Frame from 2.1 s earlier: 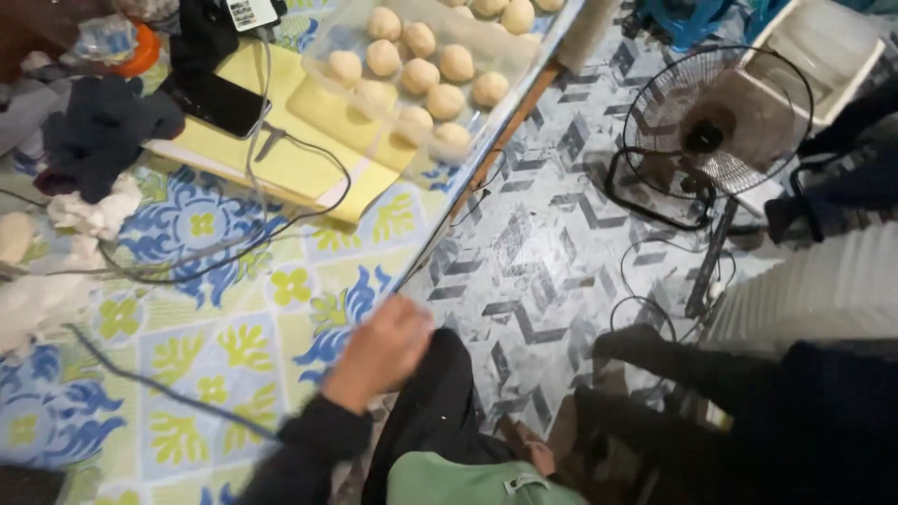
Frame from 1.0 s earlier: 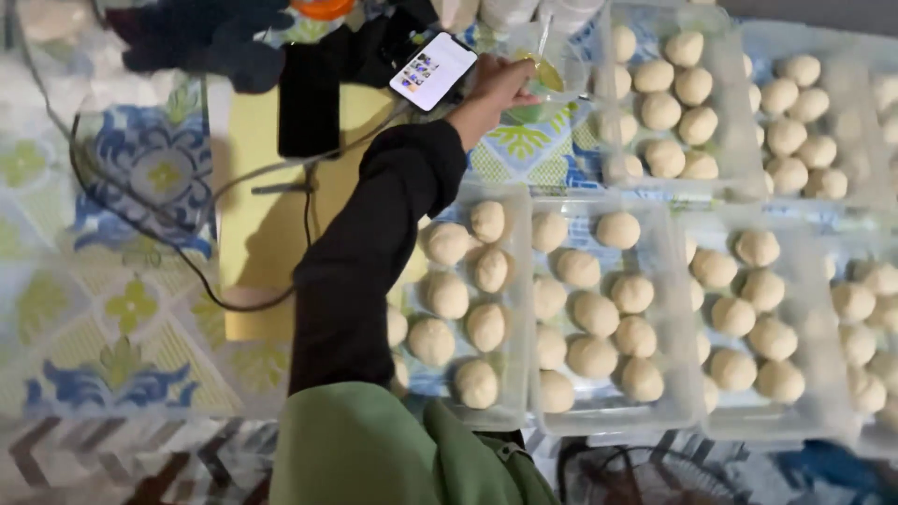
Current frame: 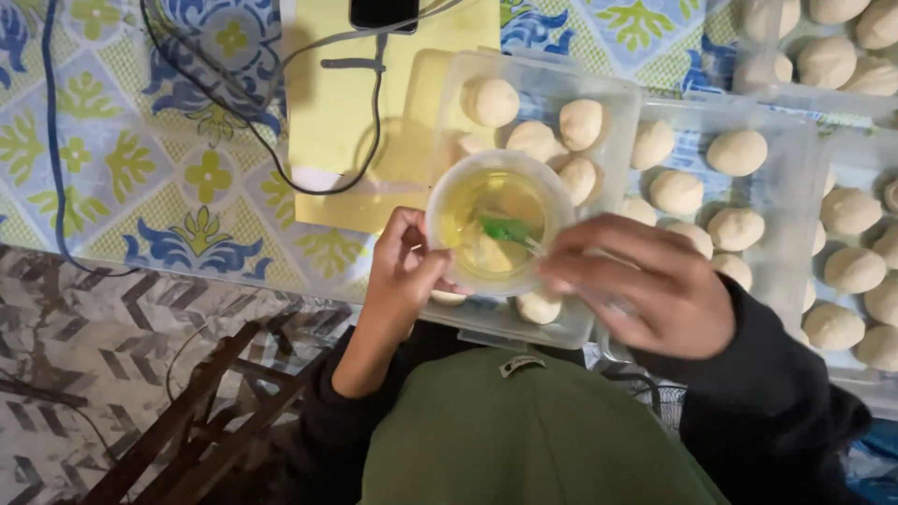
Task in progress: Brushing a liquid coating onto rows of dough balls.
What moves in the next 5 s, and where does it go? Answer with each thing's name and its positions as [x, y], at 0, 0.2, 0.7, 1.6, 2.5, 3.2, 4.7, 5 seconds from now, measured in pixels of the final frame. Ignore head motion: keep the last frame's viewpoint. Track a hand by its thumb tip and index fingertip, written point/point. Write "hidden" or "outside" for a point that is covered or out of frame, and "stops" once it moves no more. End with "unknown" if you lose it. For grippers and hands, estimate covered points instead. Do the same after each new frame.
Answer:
clear round plastic cup of oil: [500, 222] [466, 211] [311, 221] [338, 220] [374, 262] [349, 295] [458, 275] [394, 265]
green silicone brush with clear handle: [544, 252] [527, 216] [501, 204] [531, 95] [505, 310] [578, 190] [735, 246] [644, 187]
left hand: [452, 256]/[437, 236] [420, 256]/[410, 234] [292, 264]/[275, 250] [305, 258]/[292, 247] [354, 311]/[333, 299] [335, 344]/[317, 337] [422, 313]/[411, 296] [363, 312]/[347, 296]
right hand: [567, 270]/[551, 267] [572, 235]/[555, 229] [522, 205]/[510, 204] [549, 81]/[544, 88] [590, 291]/[574, 296] [609, 171]/[595, 171] [804, 242]/[772, 244] [631, 222]/[617, 219]

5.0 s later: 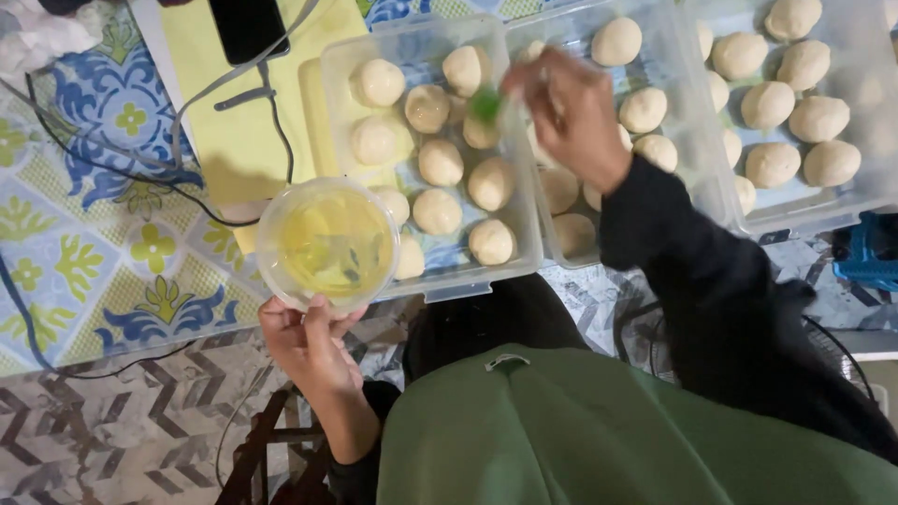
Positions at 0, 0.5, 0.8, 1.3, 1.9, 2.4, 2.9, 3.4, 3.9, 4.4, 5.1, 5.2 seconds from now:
clear round plastic cup of oil: [328, 245] [316, 263] [314, 254] [395, 190] [513, 168] [428, 223] [451, 179] [583, 161] [533, 158] [468, 180] [537, 165] [562, 155]
green silicone brush with clear handle: [512, 81] [486, 68] [472, 30] [540, 76] [762, 5] [616, 139] [615, 179] [681, 131] [675, 127] [661, 129] [744, 105] [666, 132]
left hand: [317, 299]/[299, 292] [299, 312]/[283, 300] [292, 299]/[276, 285] [360, 234]/[346, 225] [500, 220]/[485, 211] [421, 270]/[404, 265] [437, 228]/[421, 220] [551, 194]/[532, 186] [513, 201]/[495, 194] [457, 231]/[436, 220] [506, 209]/[486, 196] [530, 196]/[516, 189]
right hand: [522, 121]/[507, 122] [485, 94]/[481, 88] [476, 31]/[464, 30] [594, 42]/[581, 42] outside/[813, 2] [637, 105]/[623, 108] [625, 174]/[615, 172] [674, 142]/[665, 131] [728, 62]/[715, 74] [665, 88]/[655, 90] [783, 65]/[752, 78] [698, 118]/[672, 119]

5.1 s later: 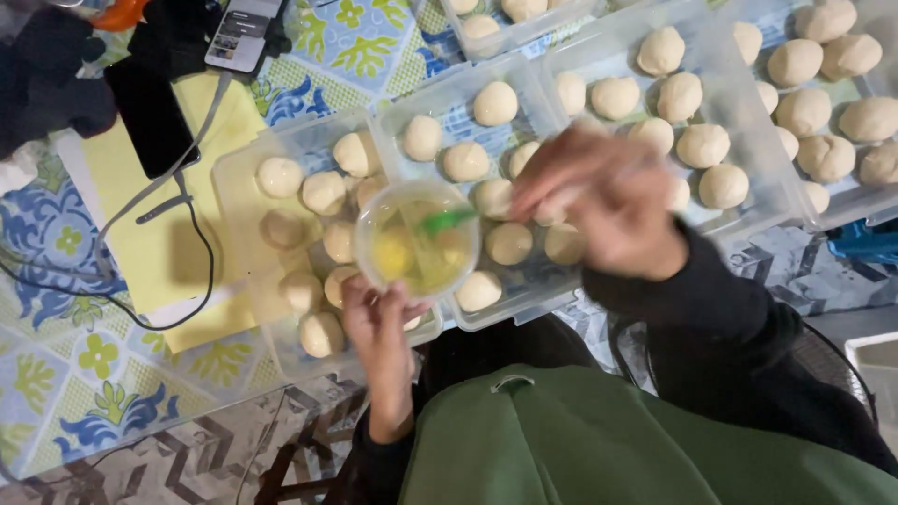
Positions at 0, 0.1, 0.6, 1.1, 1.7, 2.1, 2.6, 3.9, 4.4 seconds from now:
clear round plastic cup of oil: [417, 240] [439, 227] [354, 234] [352, 251] [428, 229] [520, 229] [443, 218] [468, 224] [472, 228]
green silicone brush with clear handle: [516, 203] [465, 229] [443, 89] [545, 86] [589, 170] [574, 191] [587, 157] [547, 206] [561, 76]
left hand: [389, 287]/[373, 275] [412, 270]/[402, 263] [345, 285]/[334, 275] [338, 305]/[326, 292] [407, 274]/[393, 264] [489, 267]/[474, 257] [427, 259]/[412, 251] [447, 265]/[430, 262] [449, 272]/[434, 268]
right hand: [536, 169]/[521, 177] [488, 215]/[472, 215] [462, 37]/[455, 45] [551, 60]/[547, 63] [593, 136]/[591, 142] [588, 187]/[566, 190] [619, 126]/[611, 131] [559, 200]/[538, 195] [590, 40]/[577, 48]

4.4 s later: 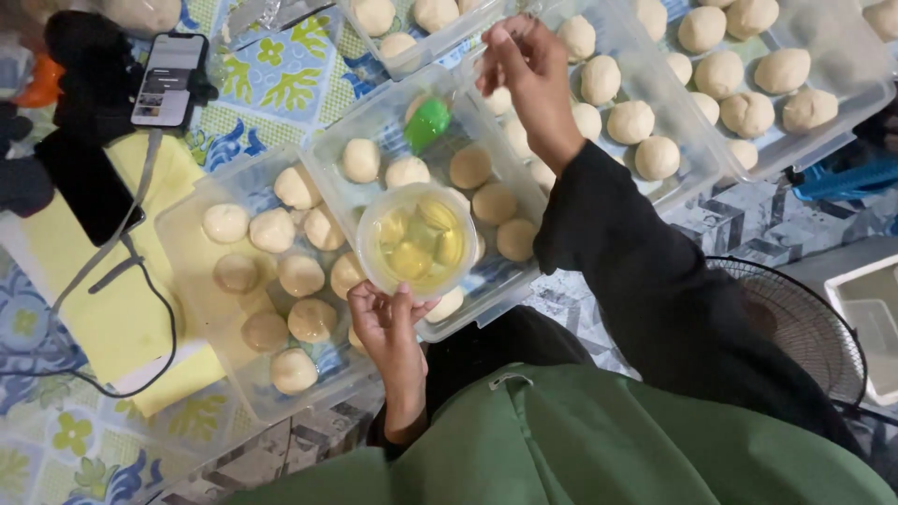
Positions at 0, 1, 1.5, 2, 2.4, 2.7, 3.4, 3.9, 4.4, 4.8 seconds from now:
clear round plastic cup of oil: [417, 241] [425, 245] [498, 214] [432, 192] [433, 182] [455, 175] [570, 139] [493, 163] [496, 180] [501, 174]
green silicone brush with clear handle: [470, 81] [515, 67] [681, 95] [579, 112] [542, 31] [539, 74] [671, 77] [651, 88] [614, 36] [588, 53]
left hand: [401, 288]/[386, 286] [413, 291]/[398, 290] [479, 258]/[469, 259] [418, 233]/[406, 226] [419, 224]/[405, 216] [438, 223]/[424, 216] [557, 192]/[536, 187] [506, 209]/[485, 207] [501, 225]/[481, 224] [505, 223]/[484, 221]
right hand: [488, 44]/[480, 52] [514, 77]/[503, 78] [727, 68]/[721, 75] [599, 79]/[591, 93] [558, 62]/[545, 67] [548, 86]/[540, 92] [695, 89]/[671, 99] [666, 51]/[661, 57] outside/[614, 6] [591, 13]/[587, 22]

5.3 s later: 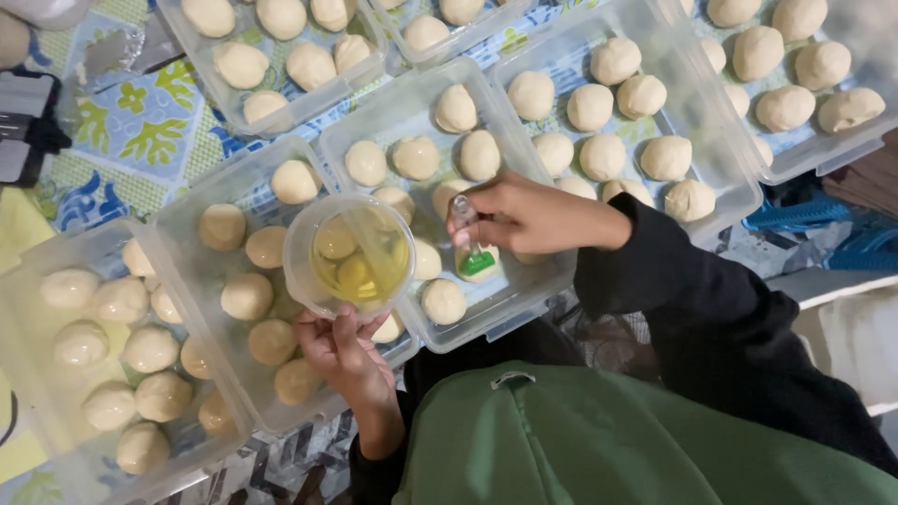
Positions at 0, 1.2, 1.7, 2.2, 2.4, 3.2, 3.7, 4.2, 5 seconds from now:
clear round plastic cup of oil: [349, 255] [411, 232] [352, 264] [348, 267] [354, 270] [437, 229] [548, 229] [468, 225] [462, 225]
green silicone brush with clear handle: [467, 236] [585, 141] [520, 199] [468, 137] [468, 70] [588, 210] [630, 217] [625, 153] [658, 102]
left hand: [342, 308]/[325, 299] [397, 281]/[384, 278] [347, 314]/[332, 306] [344, 321]/[328, 315] [348, 323]/[330, 316] [418, 278]/[402, 270] [517, 264]/[502, 255] [450, 268]/[435, 257] [445, 269]/[429, 265]
right hand: [461, 208]/[453, 207] [625, 74]/[608, 97] [500, 168]/[503, 172] [464, 95]/[460, 101] [467, 78]/[462, 82] [627, 168]/[604, 180] [637, 212]/[625, 210] [650, 117]/[642, 119] [660, 71]/[652, 77]

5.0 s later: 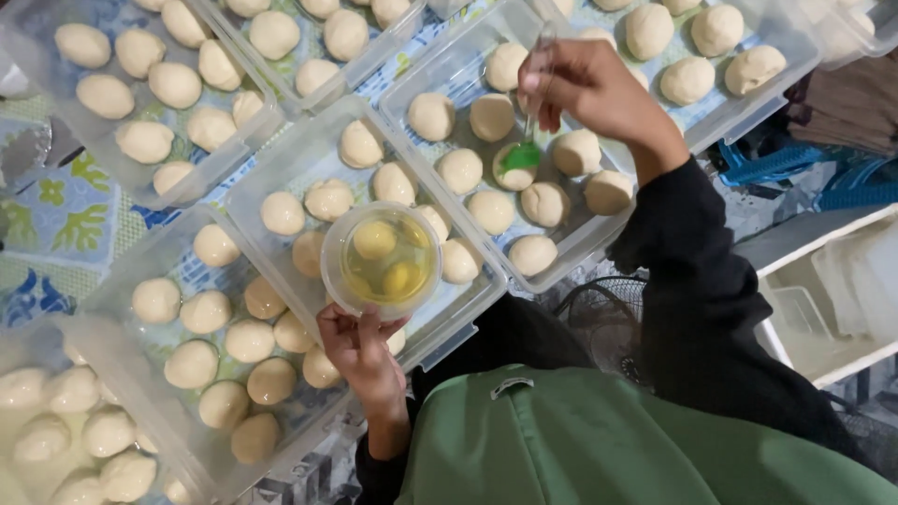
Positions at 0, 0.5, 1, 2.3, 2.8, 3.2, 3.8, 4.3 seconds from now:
clear round plastic cup of oil: [380, 261] [383, 260] [383, 261] [382, 265] [383, 266] [406, 255] [477, 240] [434, 266]
green silicone brush with clear handle: [533, 112] [525, 122] [525, 74] [536, 73] [557, 53] [559, 83] [549, 246] [616, 142]
left hand: [368, 307]/[353, 306] [371, 305]/[355, 303] [370, 306]/[353, 303] [367, 310]/[353, 307] [367, 315]/[347, 306] [383, 301]/[368, 292] [439, 286]/[424, 277] [412, 311]/[400, 299]
right hand: [525, 83]/[522, 89] [520, 74]/[518, 87] [530, 46]/[526, 54] [530, 38]/[531, 52] [550, 50]/[545, 58] [574, 75]/[565, 71] [585, 252]/[571, 247] [676, 120]/[662, 127]

